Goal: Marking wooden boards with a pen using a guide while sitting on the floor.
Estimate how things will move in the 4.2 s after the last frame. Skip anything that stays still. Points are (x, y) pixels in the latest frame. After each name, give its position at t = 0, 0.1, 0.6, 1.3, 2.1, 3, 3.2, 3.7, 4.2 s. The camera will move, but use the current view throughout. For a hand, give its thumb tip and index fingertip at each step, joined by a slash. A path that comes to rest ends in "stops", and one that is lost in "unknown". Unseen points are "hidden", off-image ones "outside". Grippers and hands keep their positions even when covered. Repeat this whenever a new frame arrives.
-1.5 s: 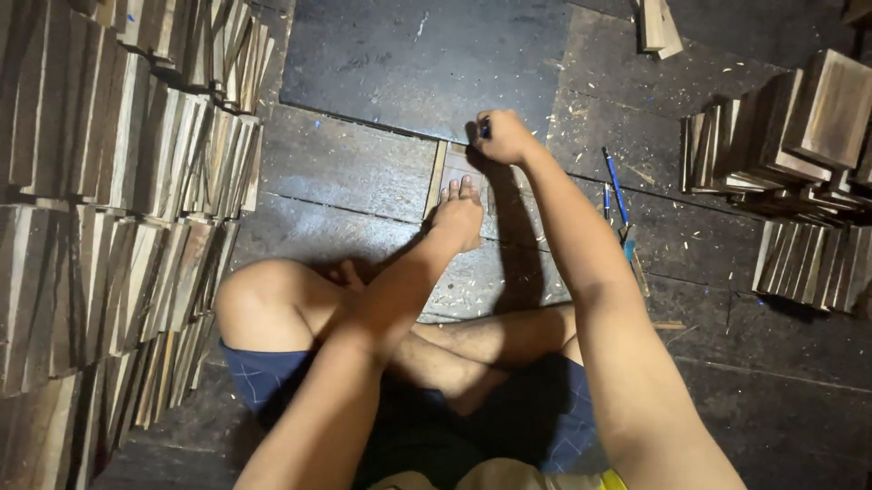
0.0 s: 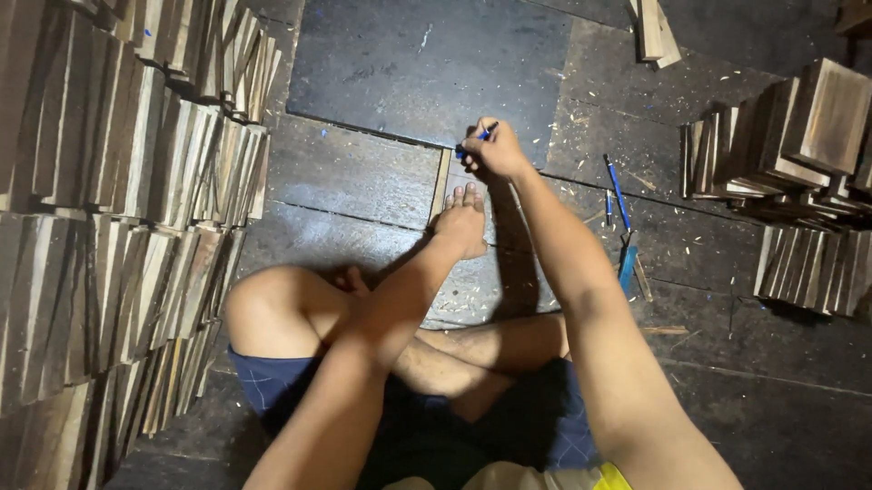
blue pen: (474, 143) (480, 145) (480, 155) (476, 198) (472, 241) (499, 236) (488, 233) (492, 234) (541, 255)
clear plastic guide template: (467, 181) (467, 183) (464, 186) (469, 186) (466, 192) (471, 191) (471, 188) (386, 194) (386, 194)
brown wooden board with pale edges: (459, 186) (459, 186) (459, 186) (459, 186) (459, 186) (459, 186) (459, 186) (461, 190) (506, 212)
left hand: (484, 242)/(477, 197) (485, 244)/(477, 197) (482, 247)/(473, 200) (484, 240)/(477, 202) (463, 211)/(434, 157) (476, 208)/(453, 168) (472, 212)/(457, 172) (460, 217)/(437, 183) (492, 242)/(484, 214)
right hand: (460, 142)/(470, 142) (465, 144)/(474, 143) (470, 151)/(478, 153) (474, 159)/(463, 150) (462, 236)/(472, 240) (496, 236)/(494, 227) (467, 245)/(483, 226) (468, 229)/(483, 221) (512, 246)/(533, 222)

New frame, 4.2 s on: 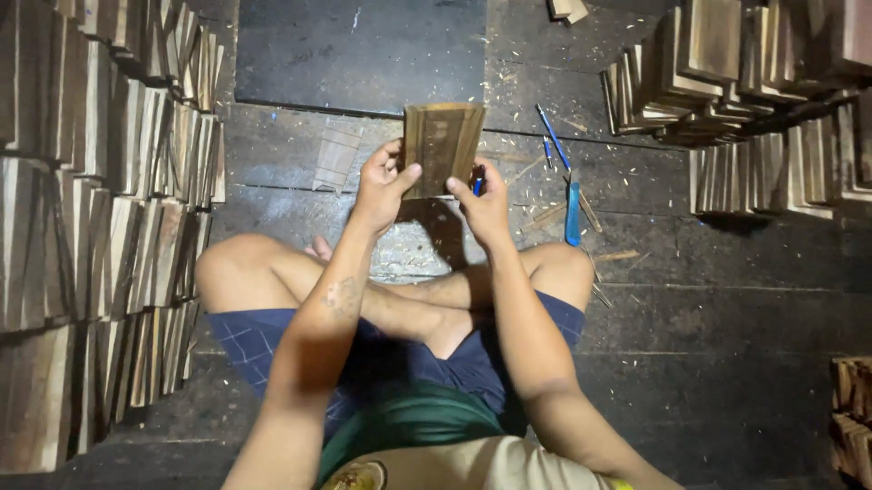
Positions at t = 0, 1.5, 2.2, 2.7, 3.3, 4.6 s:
blue pen: (477, 181) (333, 315) (310, 333) (334, 320) (551, 233) (479, 201)
brown wooden board with pale edges: (441, 150) (259, 315) (29, 418) (31, 390) hidden hidden
left hand: (427, 169)/(416, 143) (322, 385)/(171, 368) (87, 441)/(20, 460) (76, 421)/(42, 432) (298, 260)/(285, 234) (356, 179)/(325, 159)
right hand: (449, 176)/(465, 153) (306, 320)/(313, 299) (285, 359)/(291, 341) (305, 338)/(312, 321) (528, 221)/(529, 230) (449, 197)/(485, 182)

